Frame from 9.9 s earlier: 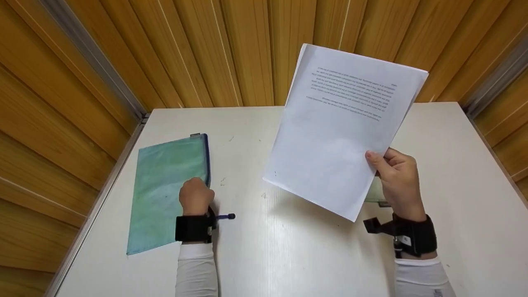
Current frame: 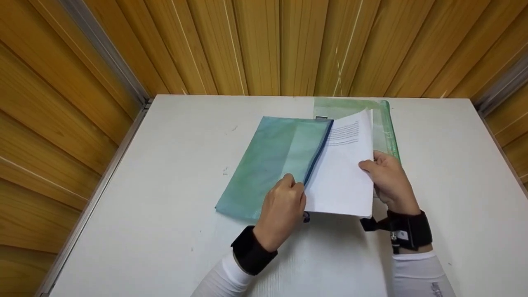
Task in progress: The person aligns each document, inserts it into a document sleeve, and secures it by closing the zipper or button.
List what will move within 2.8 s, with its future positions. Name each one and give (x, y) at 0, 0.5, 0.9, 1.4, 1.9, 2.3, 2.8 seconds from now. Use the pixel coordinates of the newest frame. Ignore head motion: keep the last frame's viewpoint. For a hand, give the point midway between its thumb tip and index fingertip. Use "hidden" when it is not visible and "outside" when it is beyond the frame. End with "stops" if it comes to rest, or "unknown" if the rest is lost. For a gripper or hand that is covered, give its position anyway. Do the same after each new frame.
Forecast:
white printed paper sheets: (329, 167) (325, 170) (326, 175) (314, 174) (308, 173) stops
right hand: (363, 158) (358, 162) (360, 173) (348, 172) (342, 176) stops

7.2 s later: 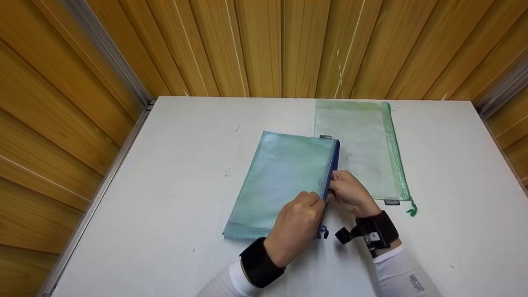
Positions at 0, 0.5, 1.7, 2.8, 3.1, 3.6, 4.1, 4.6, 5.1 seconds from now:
left hand: (322, 211) (325, 212) (314, 204) (308, 186) (311, 196) (304, 187) stops
right hand: (321, 185) (325, 190) (323, 197) (313, 198) (316, 190) (316, 189) (312, 193) (320, 190) (314, 192)

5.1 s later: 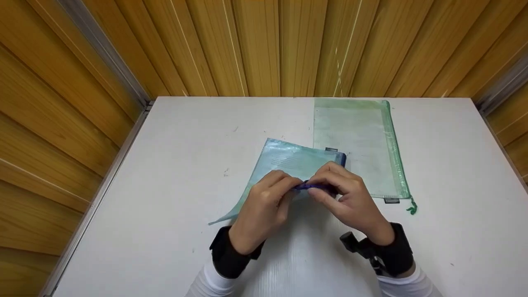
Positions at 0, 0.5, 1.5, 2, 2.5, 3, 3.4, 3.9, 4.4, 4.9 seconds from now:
left hand: (304, 189) (309, 193) (305, 190) (308, 193) (301, 188) (301, 189) (293, 186) (293, 184) (286, 181) (284, 178)
right hand: (312, 192) (316, 192) (320, 193) (319, 193) (318, 192) (318, 193) (321, 189) (321, 189) (324, 186) (326, 185)

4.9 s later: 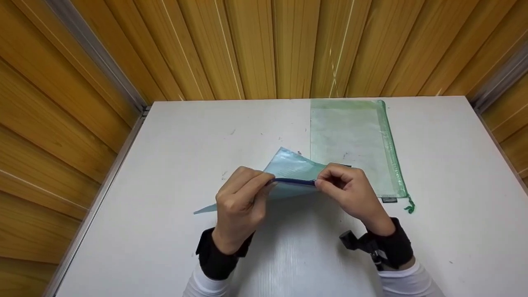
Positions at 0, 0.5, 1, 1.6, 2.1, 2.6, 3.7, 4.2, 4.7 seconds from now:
left hand: (280, 181) (278, 181) (276, 181) (273, 178) (271, 178) (270, 177) (264, 175) (259, 173) (255, 171)
right hand: (322, 187) (326, 184) (328, 185) (330, 183) (329, 184) (332, 182) (340, 180) stops

